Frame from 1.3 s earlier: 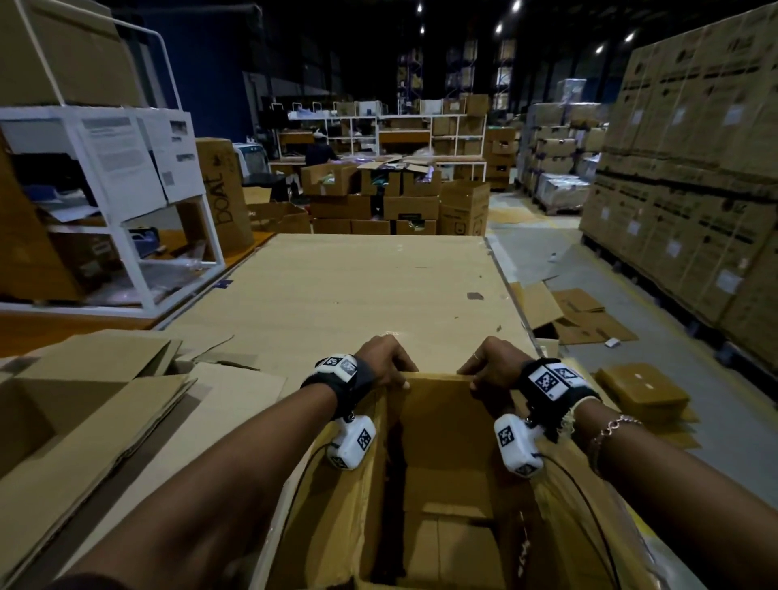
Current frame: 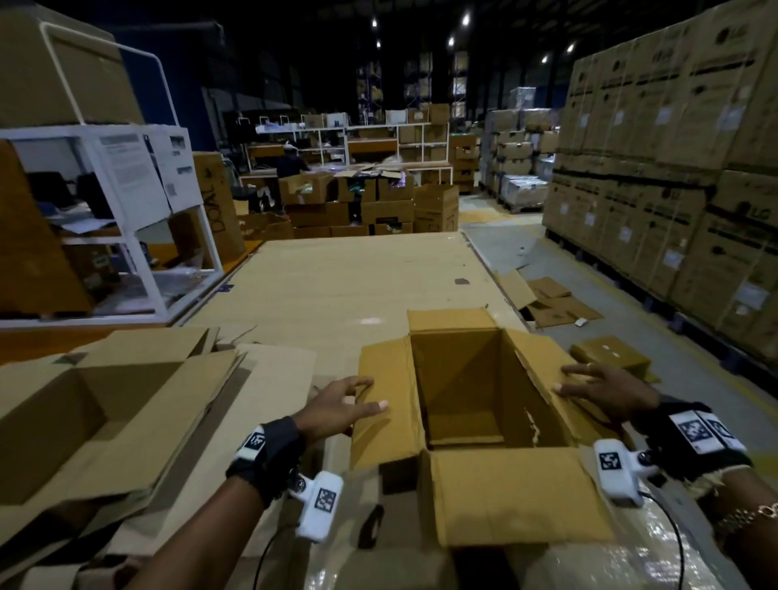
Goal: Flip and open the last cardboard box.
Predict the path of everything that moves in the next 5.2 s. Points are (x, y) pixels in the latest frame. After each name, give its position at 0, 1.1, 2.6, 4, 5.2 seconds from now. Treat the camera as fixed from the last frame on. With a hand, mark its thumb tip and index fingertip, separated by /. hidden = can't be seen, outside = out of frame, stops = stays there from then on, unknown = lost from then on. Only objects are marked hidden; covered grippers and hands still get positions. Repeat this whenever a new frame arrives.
small yellow-brown cardboard box: (477, 426) (491, 428) outside outside outside
left hand: (388, 406)/(375, 380) (410, 404)/(423, 347) outside outside outside
right hand: (553, 391)/(561, 371) (571, 393)/(551, 372) outside/(6, 220) outside (26, 382)/(25, 370)

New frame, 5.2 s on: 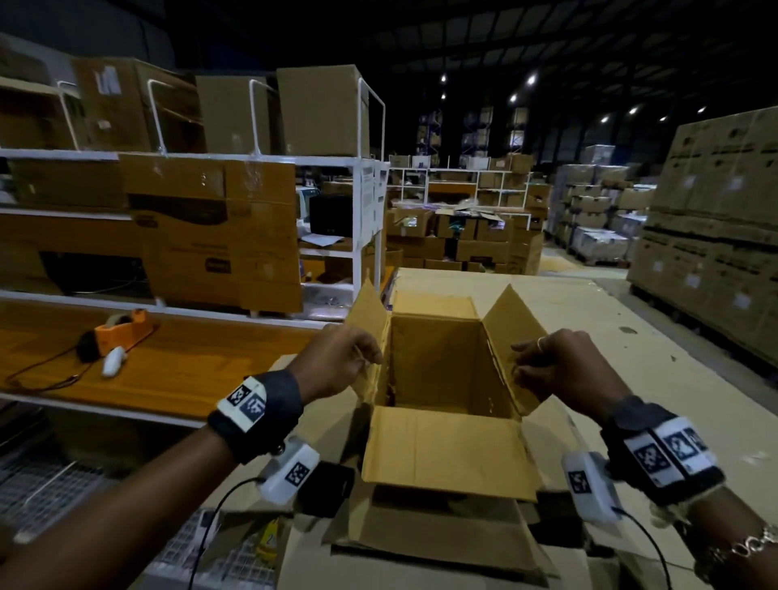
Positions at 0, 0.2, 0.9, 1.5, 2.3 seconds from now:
small yellow-brown cardboard box: (442, 392) (441, 411) (442, 415) (440, 422) (428, 424)
left hand: (365, 361)/(381, 360) (368, 384)/(384, 377) (404, 413)/(392, 382) (412, 440)/(390, 394) (404, 458)/(383, 409)
right hand: (520, 375)/(514, 364) (515, 397)/(509, 387) (489, 420)/(503, 394) (480, 421)/(494, 394) (455, 481)/(470, 425)

